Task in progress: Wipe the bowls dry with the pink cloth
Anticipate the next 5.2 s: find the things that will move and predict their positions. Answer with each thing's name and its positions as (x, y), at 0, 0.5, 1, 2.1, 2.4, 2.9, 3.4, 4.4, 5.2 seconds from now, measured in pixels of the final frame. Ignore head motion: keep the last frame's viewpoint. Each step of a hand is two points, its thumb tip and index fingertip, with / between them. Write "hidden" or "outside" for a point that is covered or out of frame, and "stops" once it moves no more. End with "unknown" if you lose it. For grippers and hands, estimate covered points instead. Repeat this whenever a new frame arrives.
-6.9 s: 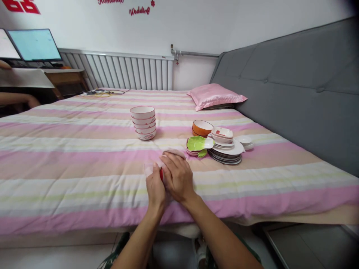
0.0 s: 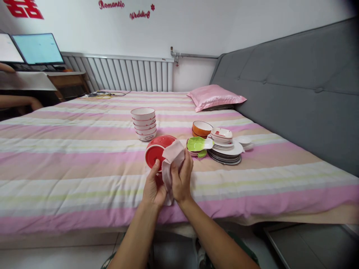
red bowl: (160, 153) (161, 154) (161, 155) (165, 155) (164, 156) (166, 158) (168, 162) (169, 165) (168, 169)
pink cloth: (171, 161) (172, 158) (174, 160) (179, 164) (179, 168) (178, 182) (178, 187) (180, 168) (175, 170)
left hand: (160, 161)/(163, 157) (163, 161)/(162, 158) (166, 161)/(162, 159) (169, 165)/(162, 156) (169, 168)/(160, 154) (172, 174)/(156, 149) (175, 178)/(157, 149) (175, 179)/(160, 150) (172, 180)/(164, 154)
right hand: (174, 163)/(186, 149) (178, 163)/(177, 150) (181, 158)/(180, 146) (184, 157)/(186, 144) (184, 158)/(186, 143) (186, 159)/(187, 143) (186, 161)/(187, 145) (179, 163)/(182, 147) (173, 164)/(173, 151)

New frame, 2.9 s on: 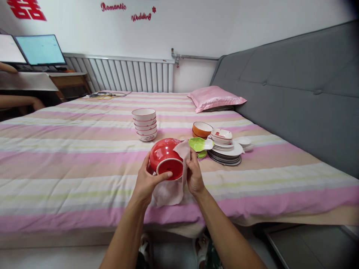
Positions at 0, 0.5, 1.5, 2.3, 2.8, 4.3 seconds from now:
red bowl: (167, 158) (169, 162) (170, 165) (168, 169) (168, 169) (169, 166)
pink cloth: (178, 182) (178, 187) (180, 168) (176, 170) (173, 171) (181, 184)
left hand: (172, 174)/(157, 149) (176, 177)/(158, 149) (175, 179)/(161, 151) (172, 180)/(164, 154) (173, 178)/(165, 156) (172, 178)/(157, 158)
right hand: (186, 159)/(187, 144) (186, 161)/(187, 146) (179, 163)/(183, 147) (174, 164)/(173, 151) (174, 163)/(168, 151) (193, 154)/(185, 153)

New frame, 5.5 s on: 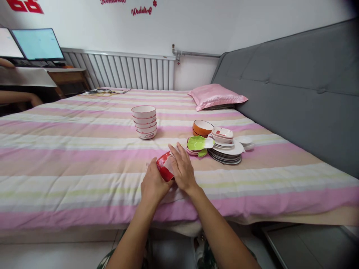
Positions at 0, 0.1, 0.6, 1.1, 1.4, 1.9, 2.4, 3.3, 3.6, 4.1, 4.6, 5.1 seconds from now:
red bowl: (166, 167) (167, 167) (171, 165) (171, 166) (167, 168) (171, 166) (175, 165) (169, 169) (171, 168) (173, 165) (171, 166) (170, 167)
pink cloth: (171, 166) (172, 165) (183, 175) (181, 179) (170, 165) (177, 161) (184, 185) (169, 162) (173, 160) (183, 184) (181, 187) (177, 159)
left hand: (171, 179)/(156, 158) (171, 179)/(159, 162) (172, 178)/(162, 166) (172, 178)/(161, 159) (172, 177)/(160, 157) (174, 178)/(163, 158) (178, 181)/(156, 156) (172, 172)/(162, 148) (176, 175)/(161, 148) (176, 176)/(160, 149) (171, 180)/(153, 155) (169, 178)/(165, 155)
right hand: (172, 158)/(169, 145) (175, 157)/(173, 144) (187, 150)/(181, 145) (185, 151)/(180, 143) (172, 160)/(167, 147) (181, 153)/(176, 143) (188, 150)/(183, 148) (172, 159)/(166, 148) (177, 154)/(171, 144) (187, 150)/(180, 145) (186, 150)/(180, 145) (182, 152)/(176, 143)

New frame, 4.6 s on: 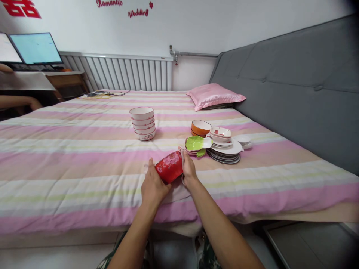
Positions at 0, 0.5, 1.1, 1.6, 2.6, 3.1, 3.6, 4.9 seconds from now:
red bowl: (170, 167) (168, 168) (168, 168) (171, 165) (169, 168) (171, 166) (162, 165) (165, 163)
pink cloth: (180, 188) (175, 160) (171, 162) (181, 184) (175, 161) (180, 187) (167, 165) (173, 166)
left hand: (170, 181)/(152, 157) (168, 179)/(163, 156) (170, 177)/(166, 156) (171, 176)/(164, 155) (169, 178)/(164, 157) (169, 178)/(163, 154) (166, 175)/(155, 151) (166, 174)/(154, 152)
right hand: (184, 151)/(178, 146) (180, 152)/(174, 144) (176, 154)/(169, 145) (183, 150)/(176, 146) (179, 151)/(173, 144) (183, 152)/(177, 148) (170, 160)/(168, 148) (179, 157)/(176, 149)

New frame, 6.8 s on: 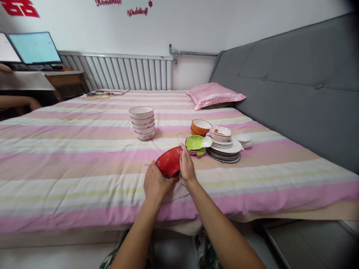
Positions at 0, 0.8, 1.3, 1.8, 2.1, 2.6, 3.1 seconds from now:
red bowl: (169, 162) (166, 164) (165, 166) (168, 163) (166, 164) (160, 167) (164, 164)
pink cloth: (181, 183) (174, 164) (168, 158) (177, 183) (173, 183) (165, 158) (171, 163)
left hand: (174, 175)/(159, 161) (168, 172)/(159, 155) (168, 171)/(161, 155) (169, 174)/(161, 156) (168, 174)/(159, 155) (164, 171)/(158, 155) (168, 172)/(159, 155)
right hand: (185, 150)/(181, 143) (176, 156)/(171, 146) (169, 159)/(165, 148) (181, 151)/(178, 144) (177, 154)/(173, 144) (165, 165)/(160, 150) (173, 156)/(170, 145)

